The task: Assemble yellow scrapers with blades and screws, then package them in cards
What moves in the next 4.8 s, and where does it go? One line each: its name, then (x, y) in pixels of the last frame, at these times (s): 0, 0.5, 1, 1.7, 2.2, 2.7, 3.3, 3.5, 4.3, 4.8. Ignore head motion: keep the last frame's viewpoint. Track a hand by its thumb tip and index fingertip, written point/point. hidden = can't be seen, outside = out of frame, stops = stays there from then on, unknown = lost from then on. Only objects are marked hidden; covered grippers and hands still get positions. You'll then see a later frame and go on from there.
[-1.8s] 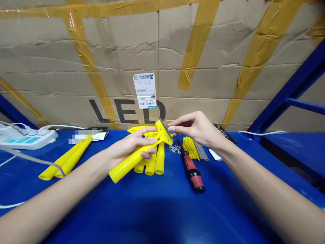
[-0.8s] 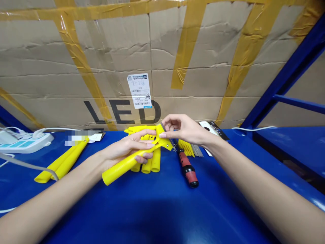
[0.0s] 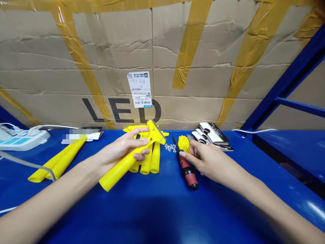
yellow scraper with fitted blade: (131, 158) (129, 158) (128, 159) (127, 159) (127, 158) (128, 161) (130, 164) (131, 169) stops
red and black screwdriver: (186, 169) (192, 155) (205, 144) (205, 147) (202, 148) (198, 142) (201, 142) (200, 144) (198, 142) (196, 141)
left hand: (151, 143)/(154, 129) (149, 143)/(150, 131) (148, 143)/(150, 132) (149, 143)/(151, 131) (147, 142)/(146, 130) (153, 139)/(147, 133) (155, 139)/(144, 131) (156, 141)/(145, 133) stops
right hand: (181, 152)/(193, 158) (183, 149)/(191, 147) (203, 145)/(200, 140) (202, 148)/(200, 142) (200, 152)/(196, 146) (208, 136)/(205, 140) (211, 139)/(208, 136) (219, 128)/(214, 138) (209, 138)/(206, 137) (213, 134)/(208, 136)

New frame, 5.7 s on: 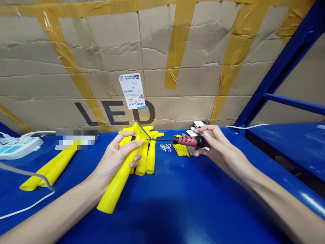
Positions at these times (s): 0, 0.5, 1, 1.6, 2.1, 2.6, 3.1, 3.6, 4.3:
yellow scraper with fitted blade: (125, 167) (125, 169) (125, 167) (123, 166) (125, 168) (124, 175) (124, 169) (122, 173) (125, 175)
red and black screwdriver: (185, 141) (187, 141) (187, 141) (186, 141) (185, 143) (187, 145) (194, 138) (194, 139) (196, 140)
left hand: (147, 142)/(135, 135) (147, 141)/(136, 134) (147, 141)/(136, 135) (145, 140)/(134, 133) (146, 140)/(134, 134) (146, 144)/(137, 137) (147, 141)/(140, 136) (148, 144)/(140, 138) (150, 145)/(142, 138)
right hand: (202, 133)/(201, 135) (204, 129)/(205, 137) (197, 140)/(196, 136) (198, 138)/(197, 136) (194, 141)/(194, 142) (189, 142)/(190, 140) (198, 141)/(200, 134) (199, 144)/(200, 136) (197, 143)/(200, 139)

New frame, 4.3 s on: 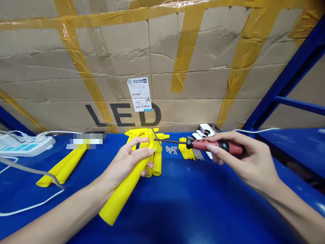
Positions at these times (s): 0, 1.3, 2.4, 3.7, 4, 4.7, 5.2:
yellow scraper with fitted blade: (133, 176) (136, 176) (137, 178) (139, 179) (138, 179) (136, 177) (131, 176)
red and black screwdriver: (204, 144) (196, 141) (196, 143) (198, 142) (196, 142) stops
left hand: (157, 148)/(149, 141) (162, 149)/(150, 140) (160, 147)/(147, 140) (163, 151)/(150, 143) (161, 149)/(148, 142) (158, 147)/(146, 140) (157, 145)/(146, 138)
right hand: (206, 147)/(208, 143) (213, 137)/(212, 134) (217, 131)/(210, 140) (218, 131)/(214, 138) (214, 137)/(212, 139) (212, 137)/(209, 140) (208, 138)/(204, 141)

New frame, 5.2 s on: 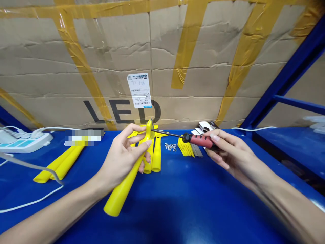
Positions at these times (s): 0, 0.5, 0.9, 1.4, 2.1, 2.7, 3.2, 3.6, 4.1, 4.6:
yellow scraper with fitted blade: (132, 170) (131, 161) (139, 161) (139, 164) (173, 158) (169, 161) (155, 136) (150, 124) (152, 126) (166, 127)
red and black screwdriver: (194, 139) (216, 138) (191, 157) (186, 161) (189, 170) stops
black and white packaging card: hidden hidden (217, 131) (217, 131) (219, 131) (227, 119) (195, 140) (184, 144) (187, 147) (193, 144)
left hand: (158, 140)/(146, 133) (155, 133)/(148, 123) (164, 135)/(155, 121) (163, 139)/(161, 135) (190, 142)/(189, 130) (188, 140)/(184, 132) (153, 123)/(153, 115) (150, 118)/(148, 112) (155, 120)/(153, 115) (165, 125)/(163, 117)
right hand: (209, 134)/(204, 137) (217, 129)/(214, 127) (186, 162)/(182, 161) (176, 165)/(175, 161) (216, 138)/(215, 129) (231, 131)/(225, 124) (199, 138)/(200, 147) (184, 152)/(193, 154) (194, 138)/(199, 147) (195, 137)/(191, 131)

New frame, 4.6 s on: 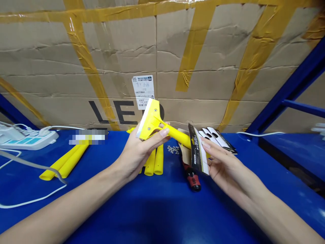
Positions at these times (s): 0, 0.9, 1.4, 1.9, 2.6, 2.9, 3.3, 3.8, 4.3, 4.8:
yellow scraper with fitted blade: (170, 131) (166, 134) (180, 152) (161, 156) (61, 135) (74, 150) (84, 158) (57, 163) (83, 156) (83, 156)
black and white packaging card: (197, 149) (179, 151) (168, 151) (157, 120) (82, 112) (91, 127) (96, 136) (91, 137) (96, 134) (96, 134)
left hand: (169, 129)/(167, 121) (151, 118)/(142, 123) (156, 133)/(148, 138) (129, 113)/(144, 124) (68, 131)/(61, 127) (78, 143)/(72, 140) (86, 147)/(85, 147) (96, 146)/(99, 146) (133, 137)/(134, 139) (129, 142)/(131, 138)
right hand: (199, 142)/(195, 135) (179, 135)/(171, 134) (168, 138)/(162, 130) (155, 120)/(167, 103) (87, 111)/(89, 108) (98, 122)/(100, 125) (102, 132)/(105, 131) (105, 136)/(107, 136) (159, 134)/(158, 131) (165, 142)/(164, 138)

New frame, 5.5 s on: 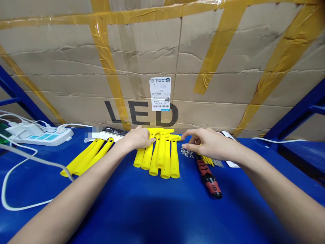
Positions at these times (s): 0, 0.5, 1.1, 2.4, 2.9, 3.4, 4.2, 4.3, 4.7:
yellow scraper body: (148, 150) (147, 141) (170, 132) (168, 140) (165, 140) stops
steel scraper blade: hidden hidden (214, 152) (205, 136) (193, 138) (188, 143) (183, 142) stops
left hand: (155, 140)/(148, 142) (152, 135)/(148, 139) (179, 133)/(175, 130) (176, 144)/(172, 137) (172, 144)/(170, 136) (173, 145)/(172, 138) (168, 145)/(165, 144) (169, 145)/(166, 143) (170, 144)/(168, 140)
right hand: (183, 145)/(182, 142) (186, 142)/(185, 138) (212, 141)/(206, 140) (209, 140)/(201, 131) (191, 139)/(195, 134) (181, 143)/(187, 137) (194, 138)/(192, 135) (203, 143)/(198, 139) (211, 149)/(204, 145)

